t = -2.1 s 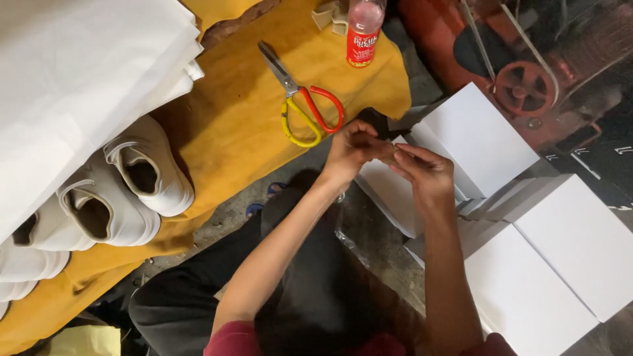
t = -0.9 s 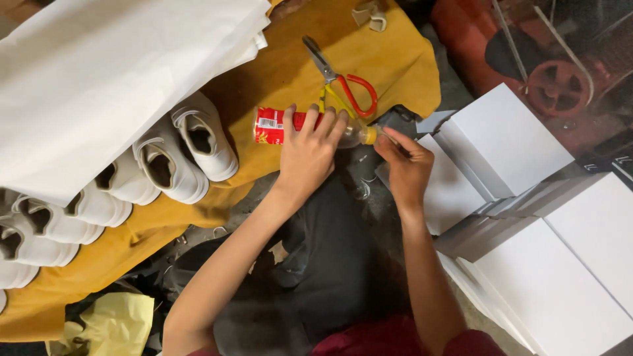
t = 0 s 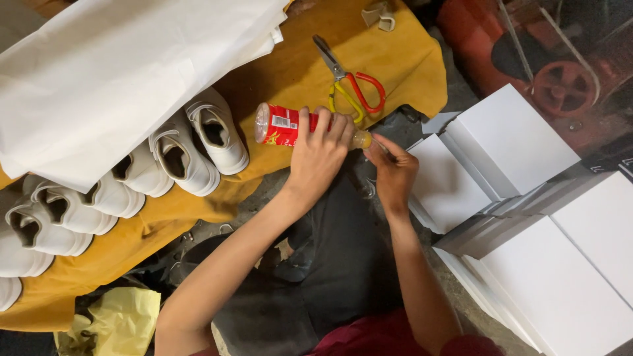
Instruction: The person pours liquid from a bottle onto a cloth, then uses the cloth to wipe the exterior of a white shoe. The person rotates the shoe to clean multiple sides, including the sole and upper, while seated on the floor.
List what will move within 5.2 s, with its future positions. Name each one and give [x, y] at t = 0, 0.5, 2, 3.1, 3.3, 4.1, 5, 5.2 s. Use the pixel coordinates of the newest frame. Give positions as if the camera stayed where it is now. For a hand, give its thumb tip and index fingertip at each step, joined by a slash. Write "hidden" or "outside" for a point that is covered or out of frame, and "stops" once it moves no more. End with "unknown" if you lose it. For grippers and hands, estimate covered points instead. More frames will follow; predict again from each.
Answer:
plastic bottle with red label and yellow cap: [311, 130] [313, 136] [409, 20] [431, 12] stops
small folded beige cloth: [378, 144] [380, 139] [341, 193] [343, 191] [344, 190] [346, 189] [231, 288] [237, 269]
white velcro-strap shoe: [218, 132] [218, 132] [218, 132] [218, 132] [218, 132] [211, 132] [223, 312] [231, 306]
left hand: [339, 132]/[343, 120] [343, 137]/[345, 125] [428, 21]/outside [344, 48]/[317, 39] [193, 132]/[204, 130] [191, 113]/[194, 106] [179, 340]/[220, 310] [197, 332]/[241, 311]
right hand: [369, 140]/[372, 134] [378, 140]/[382, 132] [345, 194]/[345, 187] [349, 192]/[350, 185] [350, 191]/[355, 184] [350, 191]/[355, 182] [237, 287]/[229, 281] [241, 271]/[240, 258]

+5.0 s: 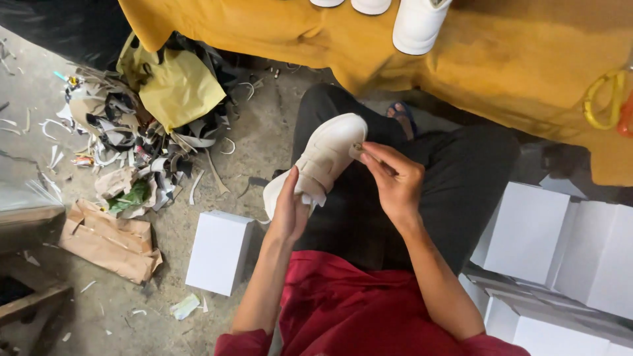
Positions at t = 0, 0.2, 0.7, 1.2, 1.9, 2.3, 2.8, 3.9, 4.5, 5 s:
small folded beige cloth: [357, 151] [371, 140] [441, 160] [413, 122] [398, 124] [396, 118] [399, 125] [416, 129] [410, 125] [407, 146]
white velcro-strap shoe: [318, 163] [324, 163] [386, 160] [376, 141] [376, 136] [373, 140] [372, 149] [374, 141] [373, 151] [382, 140]
left hand: [291, 153]/[314, 159] [305, 159]/[324, 175] [366, 130]/[384, 168] [388, 87]/[380, 140] [388, 73]/[387, 129] [385, 86]/[396, 141] [381, 130]/[383, 179] [399, 94]/[375, 147] [377, 133]/[371, 172] [403, 87]/[390, 142]
right hand: [360, 155]/[363, 144] [375, 145]/[381, 133] [445, 165]/[452, 155] [418, 127]/[414, 117] [404, 123]/[395, 120] [398, 120]/[394, 117] [402, 131]/[395, 127] [417, 132]/[415, 131] [410, 128]/[407, 125] [407, 149]/[403, 148]

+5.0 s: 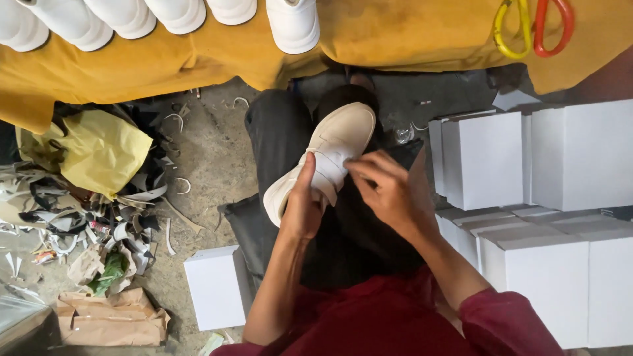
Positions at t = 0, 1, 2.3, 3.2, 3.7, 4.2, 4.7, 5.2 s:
small folded beige cloth: [348, 163] [346, 167] [374, 168] [355, 146] [354, 121] [350, 113] [348, 114] [376, 151]
white velcro-strap shoe: [322, 161] [325, 168] [318, 197] [315, 170] [308, 158] [304, 159] [308, 163] [326, 175]
left hand: [311, 122]/[333, 157] [315, 136]/[315, 158] [356, 254]/[335, 208] [305, 148]/[325, 176] [277, 131]/[314, 163] [276, 142]/[313, 158] [284, 149]/[305, 168] [292, 170]/[325, 172]
right hand: [349, 165]/[344, 167] [350, 170]/[338, 171] [375, 172]/[376, 180] [354, 148]/[352, 148] [346, 109]/[341, 111] [343, 101]/[339, 104] [342, 105]/[337, 107] [367, 148]/[370, 143]

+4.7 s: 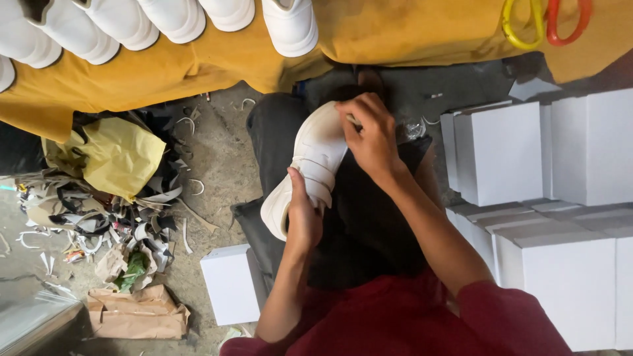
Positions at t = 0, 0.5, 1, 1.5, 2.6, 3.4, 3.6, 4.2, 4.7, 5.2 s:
small folded beige cloth: [349, 116] [378, 152] [370, 136] [368, 142] [370, 130] [371, 149] [365, 121] [379, 159] [376, 152] [366, 176]
white velcro-strap shoe: [310, 166] [328, 177] [329, 168] [328, 170] [326, 174] [323, 176] [323, 174] [332, 181] [329, 175] [327, 173]
left hand: [284, 154]/[308, 170] [293, 173]/[328, 174] [291, 167]/[335, 175] [290, 170]/[337, 186] [292, 164]/[320, 169] [290, 163]/[314, 173] [290, 168]/[317, 170] [303, 179]/[335, 183] [294, 172]/[333, 173] [292, 170]/[328, 171]
right hand: [342, 106]/[338, 109] [369, 149]/[372, 144] [360, 124]/[360, 124] [358, 129]/[357, 131] [358, 123]/[358, 123] [359, 139]/[359, 140] [355, 114]/[353, 114] [366, 148]/[370, 149] [365, 138]/[366, 142] [354, 159]/[353, 165]

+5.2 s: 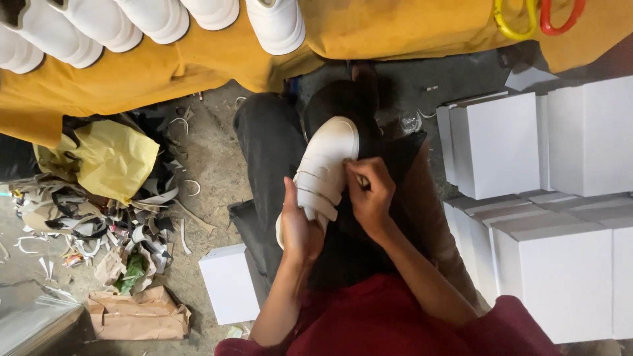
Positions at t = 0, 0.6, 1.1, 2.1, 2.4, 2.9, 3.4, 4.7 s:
small folded beige cloth: [359, 177] [365, 165] [379, 154] [377, 162] [359, 155] [346, 159] [373, 153] [365, 155]
white velcro-strap shoe: [319, 176] [325, 177] [326, 186] [319, 206] [321, 207] [319, 205] [323, 202] [326, 204]
left hand: [283, 175]/[321, 173] [287, 174]/[325, 173] [295, 183]/[329, 186] [325, 239]/[315, 201] [328, 233]/[323, 212] [321, 230]/[315, 203] [331, 241]/[323, 208] [335, 233]/[327, 198]
right hand: [346, 161]/[345, 167] [355, 151]/[359, 153] [370, 149]/[376, 149] [376, 162]/[380, 160] [356, 156]/[353, 160] [345, 156]/[345, 167] [370, 153]/[369, 159] [365, 155]/[380, 165]

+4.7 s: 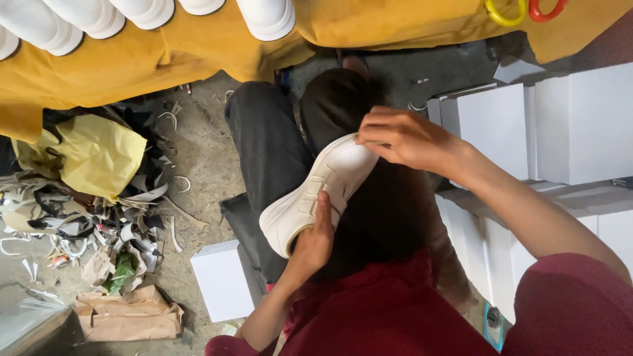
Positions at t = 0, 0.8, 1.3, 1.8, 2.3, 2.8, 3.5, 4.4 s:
small folded beige cloth: [360, 139] [377, 143] [370, 141] [378, 139] [385, 141] [368, 142] [379, 141] [430, 121]
left hand: [330, 221]/[321, 186] [328, 216]/[320, 187] [325, 192]/[320, 179] [329, 218]/[323, 181] [329, 216]/[320, 177] [332, 222]/[323, 181] [332, 221]/[323, 182] [331, 213]/[322, 181]
right hand: [360, 140]/[375, 150] [366, 144]/[376, 152] [362, 141]/[374, 146] [374, 141]/[386, 146] [377, 142]/[391, 146] [359, 143]/[375, 148] [369, 143]/[385, 147] [419, 123]/[426, 115]

